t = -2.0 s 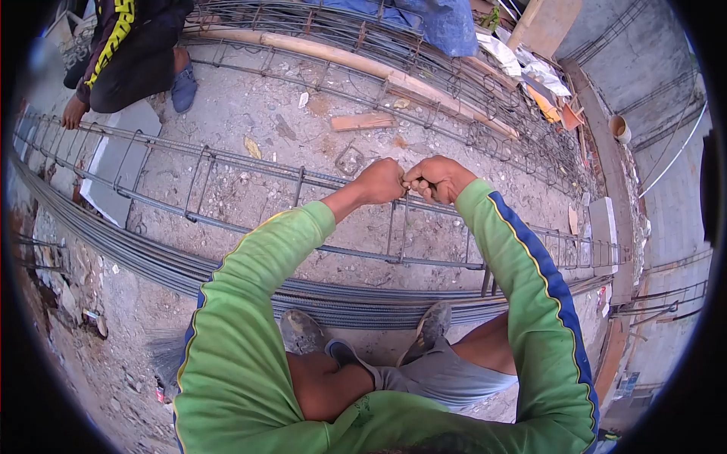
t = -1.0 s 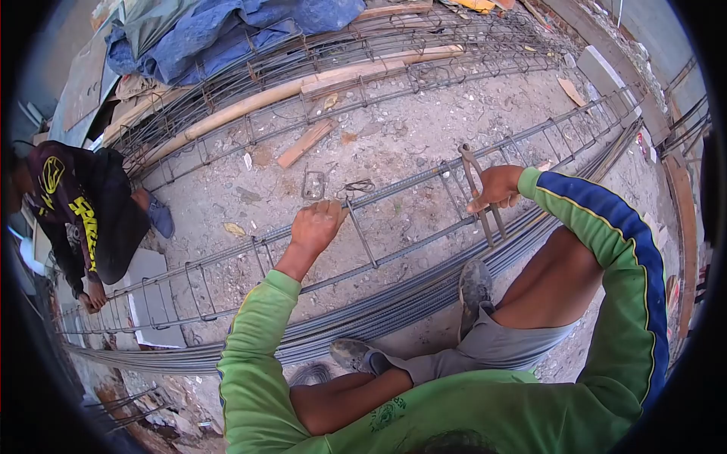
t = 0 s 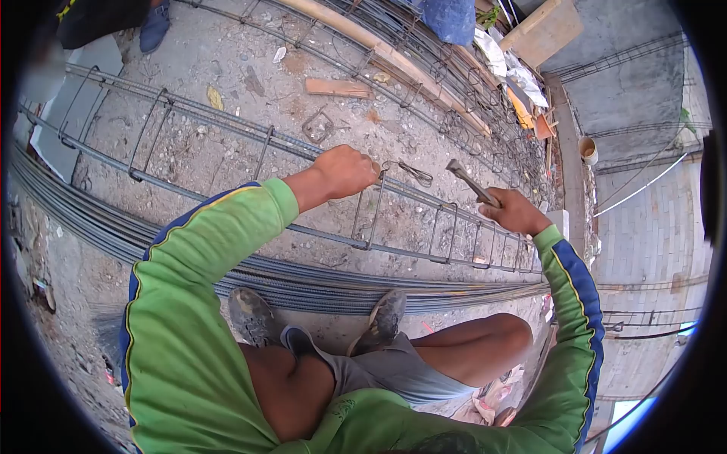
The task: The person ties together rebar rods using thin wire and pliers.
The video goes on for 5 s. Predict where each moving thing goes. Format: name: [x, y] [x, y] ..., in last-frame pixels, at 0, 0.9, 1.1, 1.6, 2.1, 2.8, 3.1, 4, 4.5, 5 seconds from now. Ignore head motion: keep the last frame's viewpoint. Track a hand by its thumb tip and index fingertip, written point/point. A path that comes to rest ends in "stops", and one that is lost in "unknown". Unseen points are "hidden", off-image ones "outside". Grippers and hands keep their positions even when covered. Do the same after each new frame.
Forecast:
rusty metal pliers: [477, 188] [396, 163] [397, 186] [391, 204] [413, 178] [399, 195] [414, 172] [406, 196] [419, 178] [423, 166]
small folded bundle of tie wire: [413, 174] [408, 185] [398, 191] [389, 200] [399, 185] [414, 161] hidden hidden hidden hidden
left hand: [361, 176]/[361, 174] [360, 178]/[360, 178] [361, 179]/[362, 181] [359, 185]/[362, 181] [441, 196]/[456, 155] [441, 199]/[443, 192] [449, 172]/[451, 163] [448, 210]/[448, 203] [456, 190]/[461, 178] [441, 189]/[446, 164]
right hand: [485, 212]/[483, 205] [444, 153]/[455, 139] [443, 191]/[462, 184] [430, 224]/[448, 224] [468, 186]/[476, 184] [448, 229]/[452, 226] [485, 171]/[472, 150] [450, 228]/[456, 242] [487, 183]/[487, 170] [487, 172]/[475, 161]

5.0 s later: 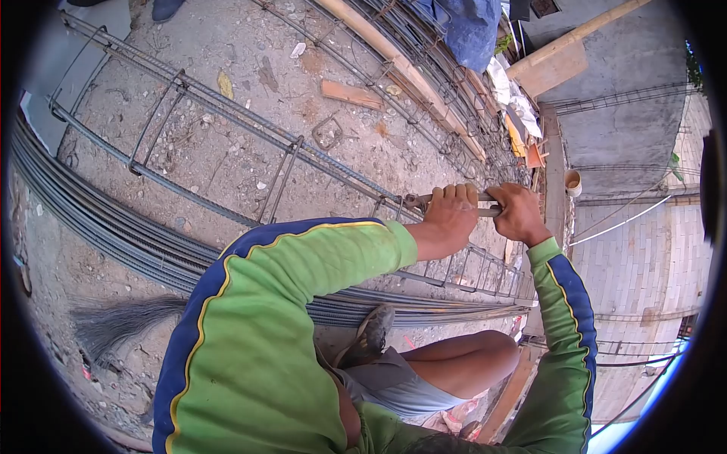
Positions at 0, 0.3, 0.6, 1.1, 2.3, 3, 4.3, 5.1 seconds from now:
rusty metal pliers: [457, 203] [459, 202] [458, 199] [485, 190] [448, 183] [444, 187] [444, 187] [495, 226]
left hand: [456, 220]/[464, 197] [458, 218]/[466, 184] [460, 208]/[463, 174] [461, 201]/[464, 192] [465, 198]/[457, 185] [482, 203]/[468, 206] [465, 213]/[457, 200] [457, 160]/[454, 162]
right hand: [501, 210]/[491, 197] [501, 203]/[490, 189] [499, 207]/[501, 209] [491, 216]/[491, 195] [486, 166]/[475, 157] [486, 180]/[481, 157] [487, 172]/[475, 166] [501, 252]/[488, 250]

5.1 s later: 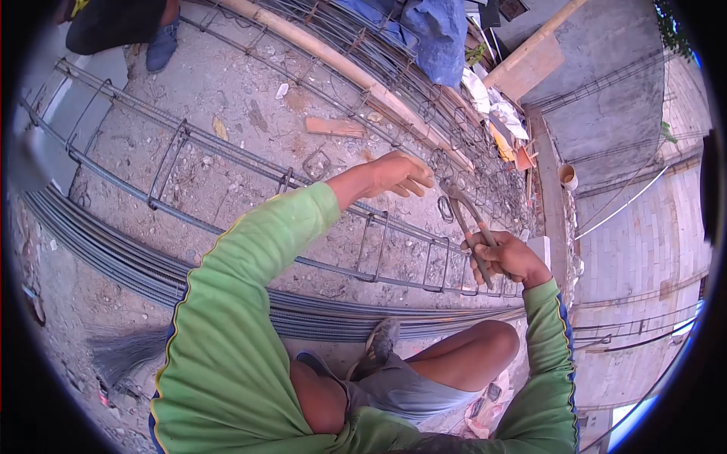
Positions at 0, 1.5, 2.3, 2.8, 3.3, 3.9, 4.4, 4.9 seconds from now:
rusty metal pliers: [469, 225] [472, 234] [458, 269] stops
small folded bundle of tie wire: [445, 208] [490, 224] [514, 249] [531, 234] [491, 259] [478, 238] [456, 280] [444, 251]
left hand: [426, 172]/[427, 175] [506, 192]/[491, 194] [533, 215]/[518, 216] [513, 180]/[507, 187] [529, 198]/[520, 201] [484, 182]/[474, 185] [436, 231]/[427, 225] [431, 232]/[426, 232]
right hand: [478, 248]/[468, 248] [497, 267]/[502, 249] [503, 246]/[504, 246] [528, 241]/[524, 243] [471, 277]/[465, 273] [493, 251]/[483, 242] [470, 284]/[462, 288] [460, 268]/[456, 270]

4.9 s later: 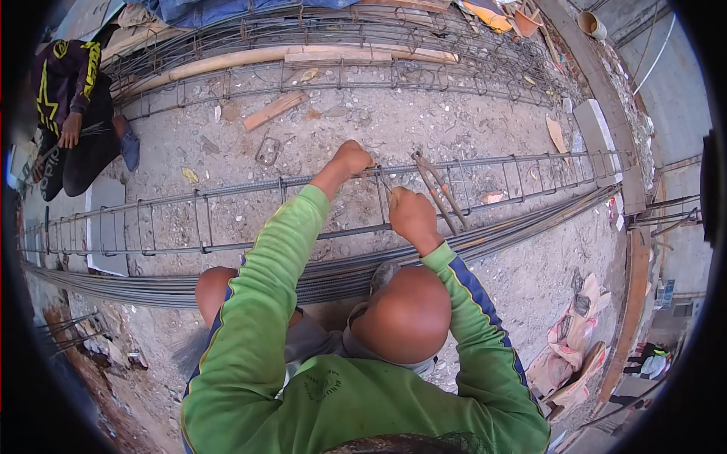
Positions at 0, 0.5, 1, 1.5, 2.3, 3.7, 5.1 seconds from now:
rusty metal pliers: [437, 188] [437, 188] [436, 183] [434, 177] [483, 183] [483, 196] hidden
small folded bundle of tie wire: [383, 182] [386, 174] [377, 158] [412, 149] [381, 167] [384, 178] [384, 166]
left hand: [370, 165]/[365, 166] [381, 155]/[375, 160] [380, 163]/[379, 162] [376, 163]/[378, 160] [376, 161]/[378, 158] [376, 162]/[378, 159] [365, 172]/[362, 148]
right hand: [394, 198]/[396, 201] [400, 183]/[402, 184] [387, 140]/[386, 140] [427, 194]/[442, 180] [474, 193]/[478, 182] [392, 196]/[391, 189] [397, 162]/[399, 161]

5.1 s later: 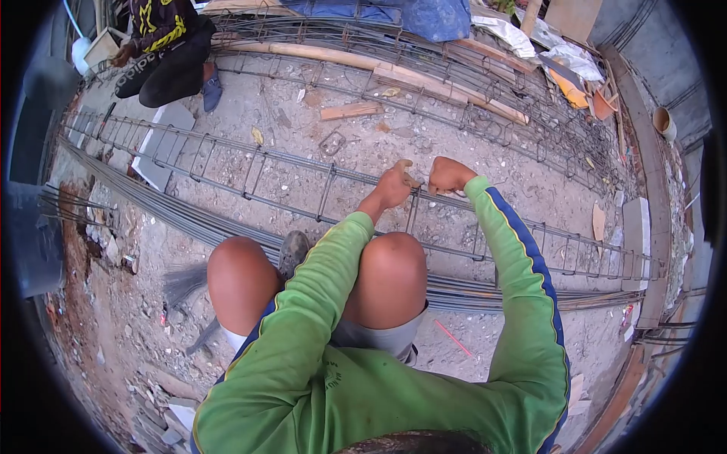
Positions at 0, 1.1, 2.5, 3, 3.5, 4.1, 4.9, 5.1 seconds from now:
rusty metal pliers: hidden [501, 225] [421, 166] [414, 196] [419, 202] [425, 165] [428, 174] [403, 168]
left hand: [405, 184]/[410, 164] [421, 204]/[413, 192] [413, 196]/[407, 183] [415, 200]/[410, 185] [439, 228]/[453, 206] [457, 177]/[457, 169] [455, 163]/[446, 142] [445, 178]/[445, 166]
right hand: [435, 185]/[438, 186] [501, 253]/[510, 246] [450, 175]/[469, 174] [434, 221]/[435, 234] [436, 238]/[436, 241] [468, 180]/[461, 155] [485, 188]/[492, 181] [431, 185]/[442, 192]

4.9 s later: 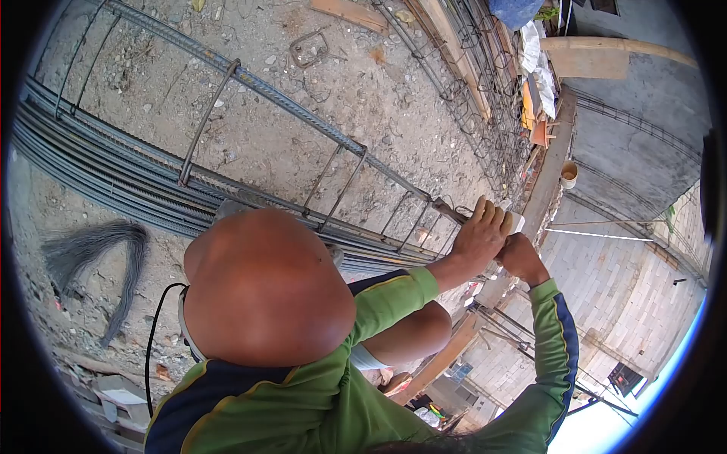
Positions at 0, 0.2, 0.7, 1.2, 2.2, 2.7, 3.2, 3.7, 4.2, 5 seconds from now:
rusty metal pliers: [471, 227] [470, 229] [461, 232] [445, 239] [455, 231] [469, 223] [463, 227] stops
left hand: [498, 233]/[505, 211] [484, 242]/[488, 229] [480, 249]/[483, 237] [456, 262]/[463, 253] [467, 247]/[476, 226] [475, 229]/[478, 223] [470, 230]/[481, 208] [474, 227]/[483, 212] [474, 228]/[477, 224] [480, 243]/[484, 228]
right hand: [497, 253]/[502, 247] [486, 263]/[487, 270] [477, 264]/[481, 267] [444, 276]/[448, 282] [474, 259]/[475, 254] [486, 253]/[492, 243] [480, 255]/[479, 264] [493, 246]/[494, 240] [489, 253]/[500, 237] [482, 254]/[486, 248]

